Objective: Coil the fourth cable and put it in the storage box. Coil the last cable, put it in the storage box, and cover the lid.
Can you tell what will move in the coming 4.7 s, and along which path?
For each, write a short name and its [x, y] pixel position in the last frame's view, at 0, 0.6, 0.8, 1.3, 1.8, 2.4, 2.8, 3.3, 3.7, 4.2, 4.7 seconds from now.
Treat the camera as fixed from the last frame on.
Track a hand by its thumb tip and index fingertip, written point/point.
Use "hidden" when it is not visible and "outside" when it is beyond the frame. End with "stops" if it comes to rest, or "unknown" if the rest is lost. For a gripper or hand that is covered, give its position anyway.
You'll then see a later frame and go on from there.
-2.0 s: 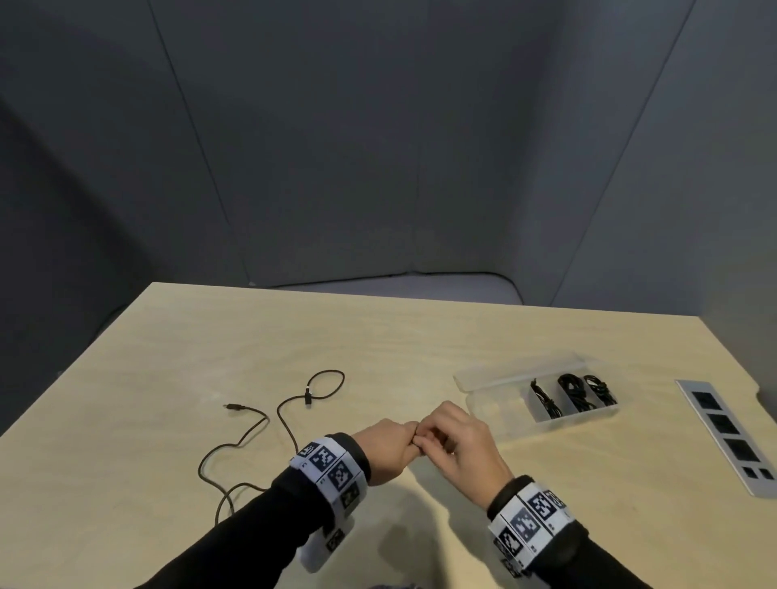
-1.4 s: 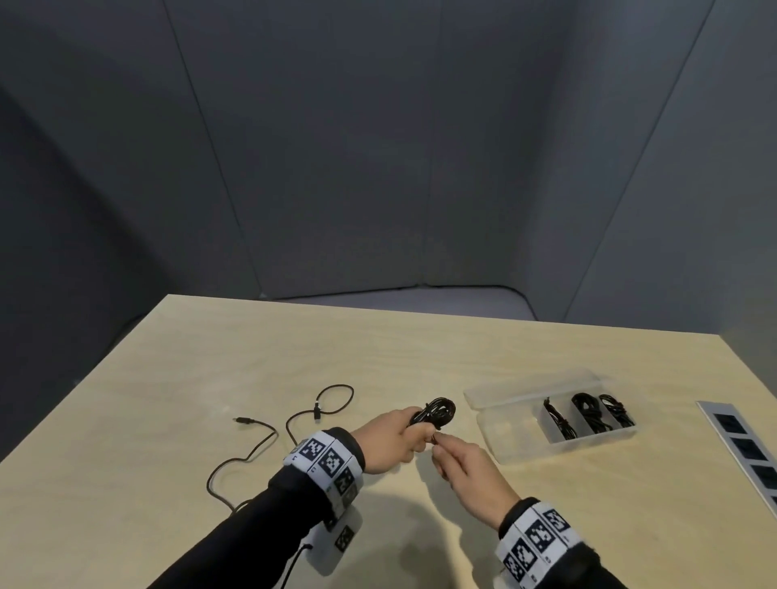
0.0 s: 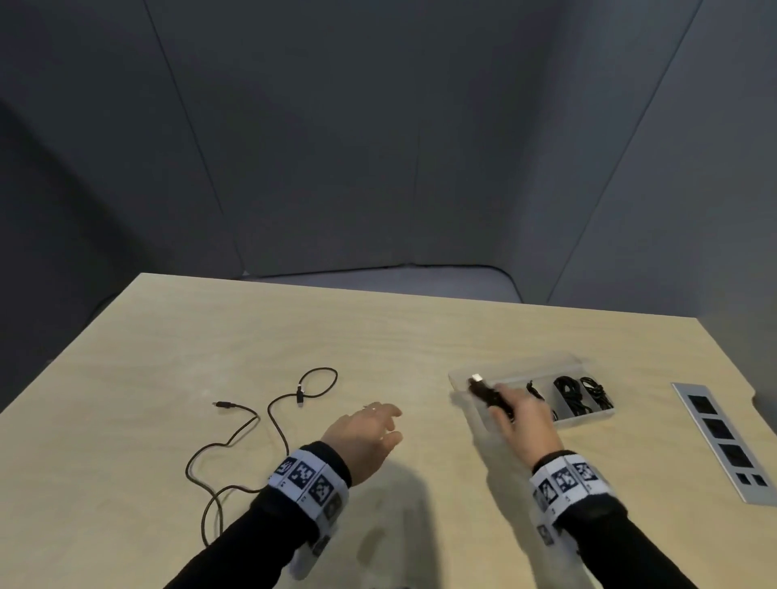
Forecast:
black cable: [490, 396] [510, 408] [503, 407] [512, 425] [521, 431] stops
black cable: [261, 435] [261, 435] [261, 435] [272, 415] [286, 422] [398, 470] [446, 479] [464, 475] [467, 487] [423, 459] [445, 431]
left hand: [398, 427]/[401, 405] [335, 454]/[334, 445] [330, 457]/[331, 446] [283, 451]/[286, 435] [301, 502]/[312, 489] [423, 523]/[429, 487] [414, 463]/[423, 423] [357, 461]/[358, 466] [407, 512]/[395, 453] [386, 409]/[412, 407] [379, 397]/[381, 391]
right hand: [495, 409]/[486, 386] [532, 411]/[527, 415] [513, 407]/[512, 414] [510, 443]/[509, 424] [482, 513]/[481, 471] [440, 456]/[434, 448] [457, 429]/[445, 425] [575, 459]/[568, 451] [514, 466]/[500, 447] [412, 471]/[410, 472] [471, 413]/[460, 419]

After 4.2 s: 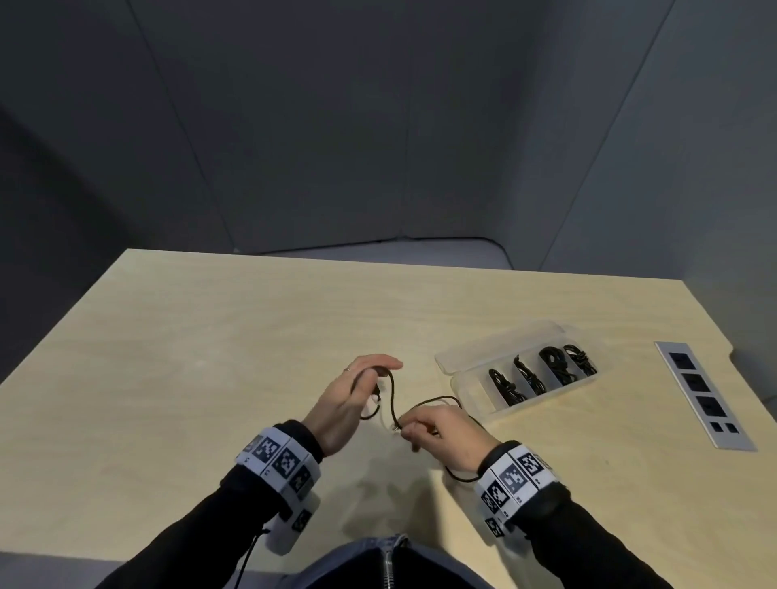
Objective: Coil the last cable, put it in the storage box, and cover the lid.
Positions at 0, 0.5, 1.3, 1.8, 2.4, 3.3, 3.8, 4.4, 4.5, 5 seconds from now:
black cable: [410, 413] [431, 386] [408, 408] [436, 406] [425, 390] [412, 396] [395, 372] [371, 360] [372, 359] [402, 390]
left hand: [374, 368]/[401, 366] [369, 358]/[371, 353] [315, 307]/[332, 322] [385, 345]/[394, 366] [391, 329]/[410, 353] [398, 332]/[405, 403] [375, 321]/[389, 346] [341, 306]/[356, 306] [340, 301]/[359, 306] [399, 330]/[388, 391]
right hand: [402, 427]/[400, 429] [457, 370]/[447, 377] [433, 425]/[430, 440] [436, 377]/[430, 386] [434, 360]/[438, 361] [402, 370]/[406, 369] [444, 363]/[440, 371] [433, 380]/[423, 378] [428, 380]/[417, 381] [407, 364]/[399, 364]

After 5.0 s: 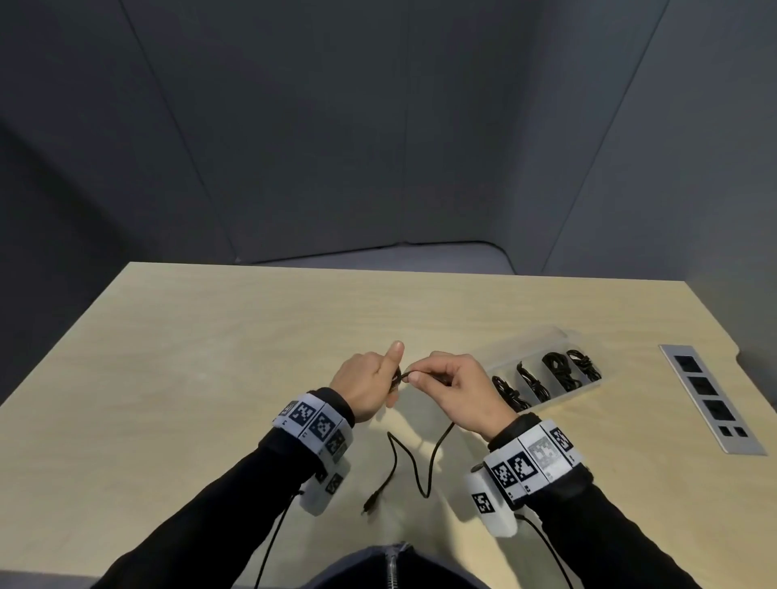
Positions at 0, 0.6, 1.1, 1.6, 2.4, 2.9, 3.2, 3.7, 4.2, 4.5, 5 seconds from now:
black cable: [404, 401] [396, 386] [371, 393] [357, 368] [365, 376] [376, 466] [404, 397] [400, 386] [357, 340] [354, 353] [390, 411]
left hand: [399, 341]/[390, 402] [395, 346]/[413, 358] [360, 320]/[378, 333] [322, 302]/[349, 331] [314, 296]/[341, 322] [373, 311]/[379, 333] [412, 356]/[399, 379] [407, 377]/[407, 396] [348, 300]/[373, 316] [338, 299]/[357, 311] [390, 330]/[374, 375]
right hand: [408, 374]/[400, 375] [426, 375]/[428, 382] [374, 427]/[379, 442] [421, 404]/[414, 416] [429, 374]/[438, 329] [363, 402]/[368, 410] [385, 374]/[385, 371] [401, 378]/[396, 352] [415, 368]/[404, 366] [378, 401]/[360, 394] [383, 403]/[383, 413]

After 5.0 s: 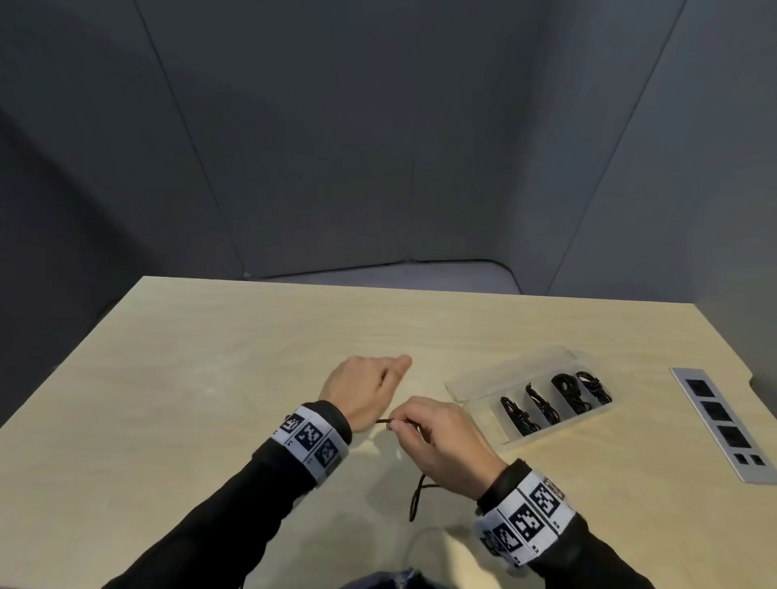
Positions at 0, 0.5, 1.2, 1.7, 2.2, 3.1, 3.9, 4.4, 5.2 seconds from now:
black cable: [401, 431] [403, 413] [373, 372] [407, 413] [397, 393] [423, 425] [425, 427] [427, 432] [427, 448]
left hand: [401, 349]/[384, 393] [422, 408]/[419, 427] [368, 330]/[382, 335] [412, 362]/[414, 429] [401, 359]/[412, 367] [407, 365]/[441, 434] [424, 370]/[452, 398] [434, 387]/[445, 385] [441, 405]/[432, 469]
right hand: [394, 423]/[394, 432] [424, 400]/[437, 397] [405, 432]/[387, 413] [407, 399]/[422, 398] [431, 396]/[423, 386] [413, 416]/[417, 405] [419, 404]/[415, 393] [422, 433]/[425, 407] [447, 389]/[457, 369]

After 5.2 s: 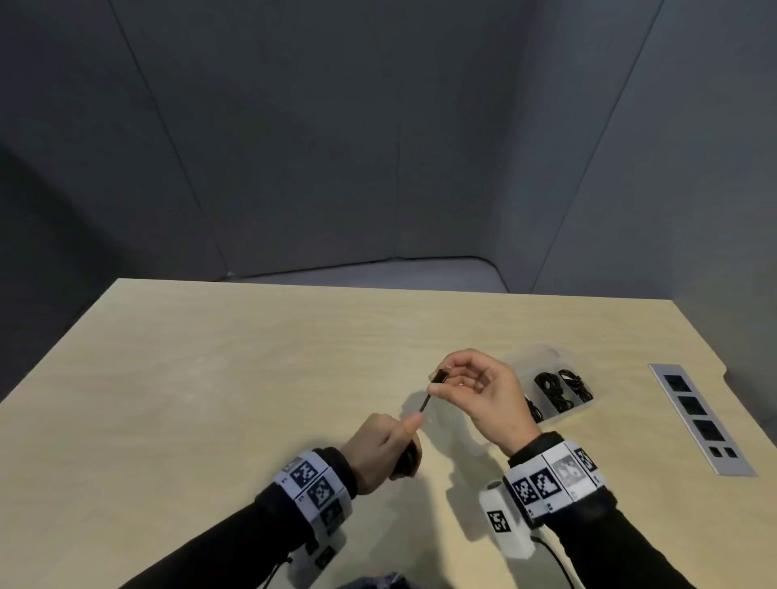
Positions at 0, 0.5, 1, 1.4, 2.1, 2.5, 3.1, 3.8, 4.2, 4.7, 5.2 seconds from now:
black cable: [409, 454] [404, 445] [402, 428] [414, 423] [448, 434] [477, 410] [479, 430] [461, 448] [343, 443] stops
clear plastic storage box with hinged lid: [522, 395] [522, 395] [522, 395] [522, 395] [522, 395] [522, 395] [522, 395] [522, 395] [470, 405] [413, 428] [413, 437]
left hand: [422, 410]/[415, 475] [435, 419]/[430, 438] [419, 468]/[367, 355] [425, 444]/[426, 415] [453, 459]/[440, 374] [474, 412]/[476, 385] [475, 415]/[477, 405] [447, 461]/[438, 462] [410, 417]/[424, 410] [349, 381]/[319, 374] [357, 393]/[360, 407]
right hand: [429, 394]/[438, 373] [407, 398]/[417, 388] [394, 442]/[382, 398] [409, 421]/[402, 409] [444, 446]/[434, 429] [488, 412]/[479, 402] [480, 433]/[485, 438] [458, 460]/[471, 459] [525, 391]/[537, 376] [501, 418]/[501, 414] [498, 387]/[477, 391]

